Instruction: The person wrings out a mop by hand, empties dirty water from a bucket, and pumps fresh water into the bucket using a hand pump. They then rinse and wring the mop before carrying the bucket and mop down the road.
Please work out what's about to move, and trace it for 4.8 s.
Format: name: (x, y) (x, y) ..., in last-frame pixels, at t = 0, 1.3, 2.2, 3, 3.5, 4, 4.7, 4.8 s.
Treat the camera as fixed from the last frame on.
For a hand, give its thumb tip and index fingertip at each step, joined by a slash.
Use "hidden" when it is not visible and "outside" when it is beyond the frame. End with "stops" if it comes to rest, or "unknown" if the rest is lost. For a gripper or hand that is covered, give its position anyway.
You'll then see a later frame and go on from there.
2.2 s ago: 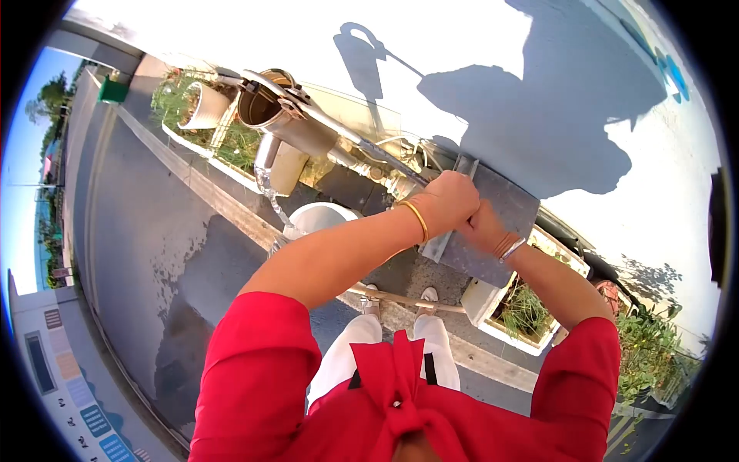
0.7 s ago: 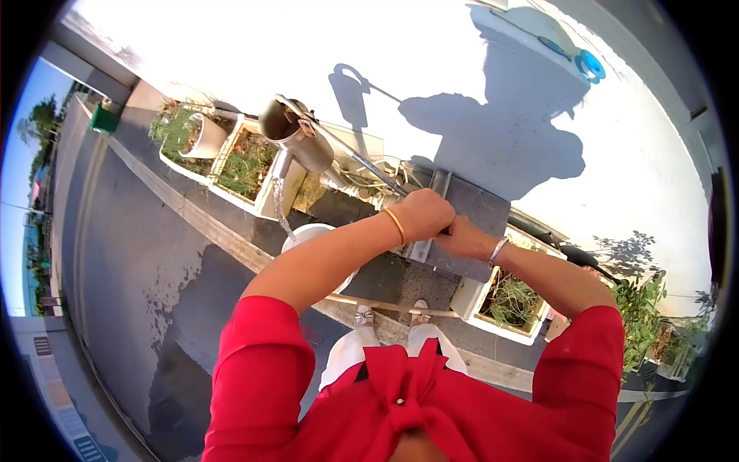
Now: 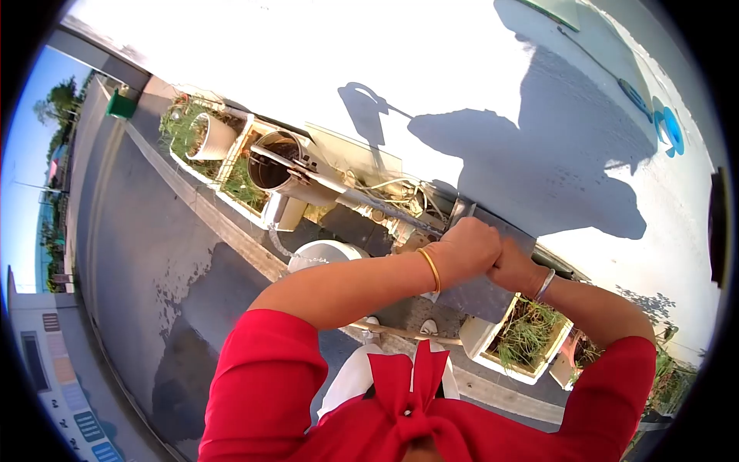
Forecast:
metal hand pump lever: (375, 204) (380, 203) (353, 230) (359, 210) (367, 227) (369, 200) (375, 212) (376, 222)
left hand: (482, 251)/(480, 247) (490, 253)/(483, 250) (485, 323)/(483, 316) (437, 265)/(434, 264) (473, 319)/(471, 308) (490, 260)/(484, 258) (451, 290)/(446, 286) (477, 304)/(472, 299)
right hand: (481, 259)/(479, 255) (494, 263)/(498, 262) (486, 342)/(502, 331) (432, 269)/(429, 262) (473, 342)/(487, 332) (491, 265)/(490, 261) (453, 302)/(458, 295) (477, 329)/(489, 318)

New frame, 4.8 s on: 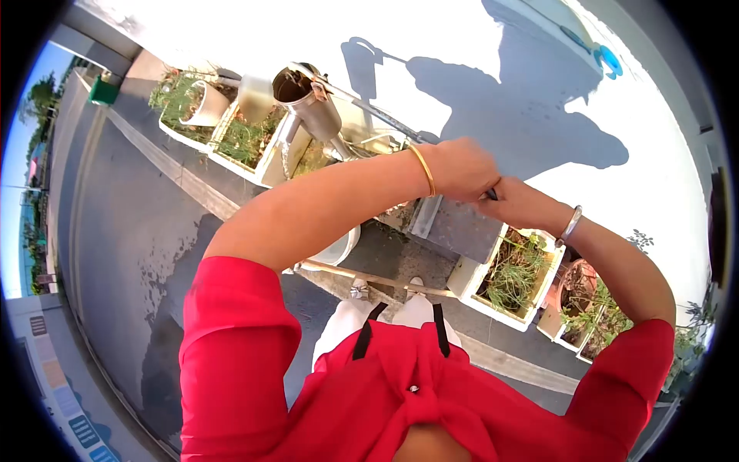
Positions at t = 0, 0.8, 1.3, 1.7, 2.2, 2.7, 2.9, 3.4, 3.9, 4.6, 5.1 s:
metal hand pump lever: (387, 119) (365, 135) (380, 122) (383, 119) (359, 137) (384, 122) (383, 111) (374, 132) (367, 126) (383, 118) (357, 134)
left hand: (473, 185)/(468, 183) (441, 174)/(435, 174) (467, 191)/(459, 188) (483, 176)/(473, 171) (434, 176)/(431, 176) (467, 189)/(460, 185) (487, 176)/(481, 171) (468, 170)/(462, 168) (441, 185)/(434, 184) (486, 171)/(478, 165) (427, 182)/(421, 181)
right hand: (477, 201)/(484, 201) (439, 181)/(439, 181) (464, 206)/(471, 208) (486, 188)/(484, 188) (431, 181)/(427, 176) (468, 201)/(475, 199) (488, 191)/(493, 195) (467, 182)/(464, 179) (436, 196)/(439, 194) (487, 182)/(486, 183) (424, 187)/(420, 180)

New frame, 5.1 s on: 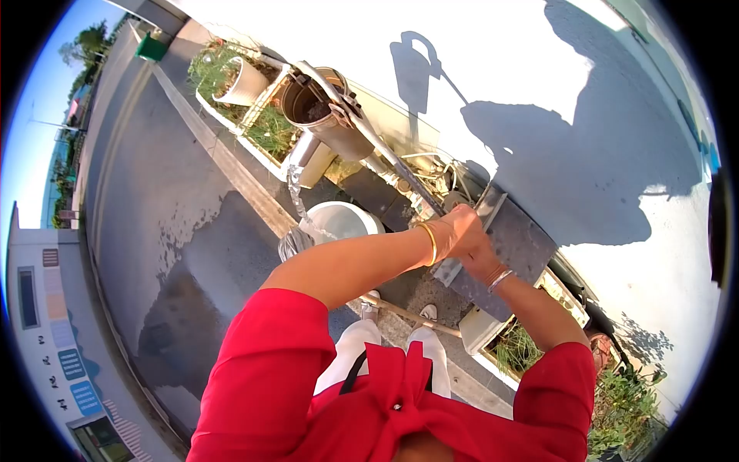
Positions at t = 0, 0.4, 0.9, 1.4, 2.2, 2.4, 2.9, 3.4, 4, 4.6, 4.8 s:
metal hand pump lever: (393, 161) (406, 169) (420, 164) (393, 159) (417, 159) (415, 166) (402, 161) (417, 169) (397, 171) (401, 165) (417, 163)
left hand: (463, 239)/(457, 235) (511, 306)/(506, 294) (531, 262)/(520, 256) (464, 242)/(459, 241) (538, 266)/(530, 261) (520, 248)/(511, 244) (471, 249)/(465, 245) (531, 297)/(521, 287) (465, 240)/(461, 242) (546, 314)/(537, 297) (535, 290)/(527, 279)
right hand: (457, 243)/(455, 232) (502, 327)/(512, 325) (525, 273)/(522, 269) (457, 248)/(454, 240) (538, 279)/(534, 274) (518, 255)/(515, 252) (463, 253)/(463, 248) (528, 312)/(528, 298) (461, 244)/(459, 241) (526, 345)/(540, 347) (534, 316)/(534, 307)

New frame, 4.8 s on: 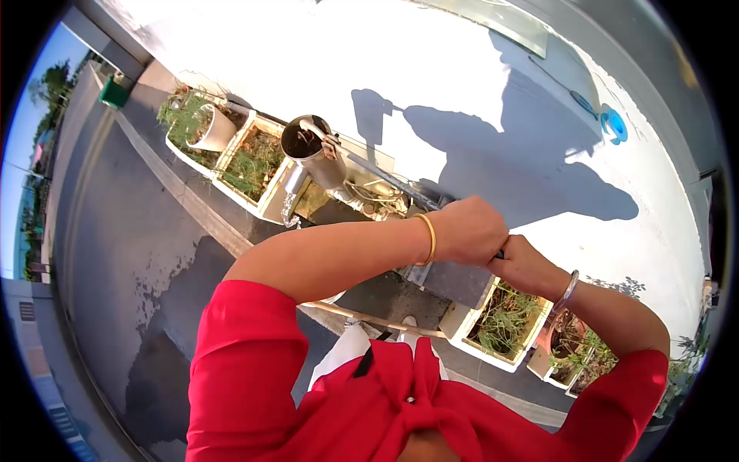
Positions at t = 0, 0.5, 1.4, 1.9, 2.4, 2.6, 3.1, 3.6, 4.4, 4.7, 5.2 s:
metal hand pump lever: (387, 178) (378, 180) (397, 177) (378, 183) (385, 200) (384, 194) (382, 171) (385, 189) (395, 170) (373, 184) (384, 209)
left hand: (484, 246)/(477, 241) (446, 233)/(441, 231) (489, 237)/(479, 232) (439, 236)/(433, 235) (469, 259)/(464, 252) (490, 251)/(487, 243) (467, 231)/(463, 225) (450, 243)/(443, 243) (476, 233)/(468, 233) (433, 240)/(428, 240) (477, 262)/(472, 252)
right hand: (488, 263)/(488, 260) (442, 238)/(439, 236) (490, 247)/(491, 249) (436, 241)/(432, 237) (467, 270)/(474, 271) (484, 267)/(491, 268) (464, 239)/(461, 237) (446, 253)/(448, 251) (476, 244)/(472, 242) (428, 245)/(423, 241) (474, 275)/(482, 279)

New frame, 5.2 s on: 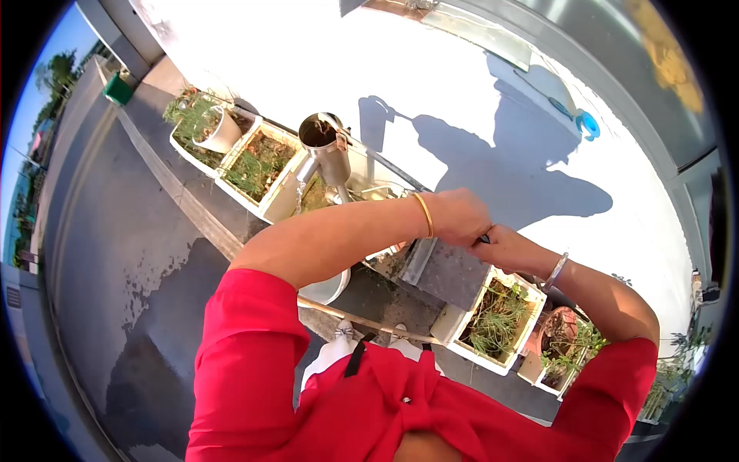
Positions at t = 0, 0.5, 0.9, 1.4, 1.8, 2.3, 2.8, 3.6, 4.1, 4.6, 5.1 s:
metal hand pump lever: (398, 172) (414, 152) (392, 174) (386, 184) (387, 176) stops
gray string mop with wooden handle: (352, 318) (352, 318) (352, 318) (352, 318) (352, 318) (316, 306) (278, 318) (337, 392) (401, 445) (418, 450) outside
left hand: (472, 237)/(467, 229) (480, 211)/(474, 209) (446, 228)/(441, 227) (423, 234)/(428, 229) (319, 314)/(320, 308) (304, 294)/(306, 294) (263, 305)/(267, 306) (291, 361)/(291, 359) (325, 378)/(327, 382) (309, 367)/(308, 368) (378, 404)/(395, 417)
right hand: (470, 246)/(477, 252) (483, 221)/(481, 221) (442, 235)/(438, 232) (422, 231)/(423, 224) (430, 296)/(440, 285) (325, 306)/(328, 295) (280, 326)/(281, 313) (323, 404)/(331, 399) (386, 453)/(388, 454) (403, 457)/(408, 459) outside

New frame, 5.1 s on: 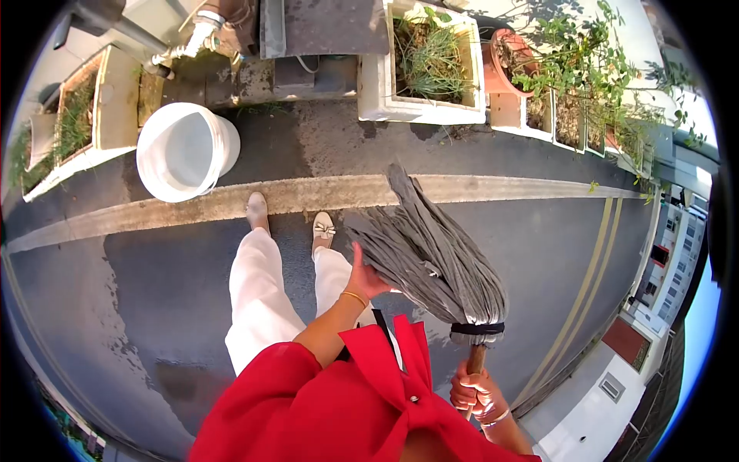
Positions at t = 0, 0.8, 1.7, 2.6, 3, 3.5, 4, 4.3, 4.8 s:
gray string mop with wooden handle: (475, 329) (459, 332) (456, 328) (428, 331) (386, 214) (358, 185) (345, 198) (391, 192) (510, 187)
left hand: (356, 239)/(391, 242) (286, 264)/(313, 260) (264, 172)/(288, 173) (301, 131)/(316, 128) (385, 36)/outside (592, 276)/(630, 244) (549, 400)/(555, 368) outside unknown
right hand: (465, 378)/(468, 378) (411, 397)/(425, 394) (402, 432)/(416, 428) (477, 375)/(486, 363) (462, 248)/(463, 243) (414, 211)/(420, 210) (403, 206)/(391, 208) (469, 196)/(445, 179) (620, 383)/(648, 371)

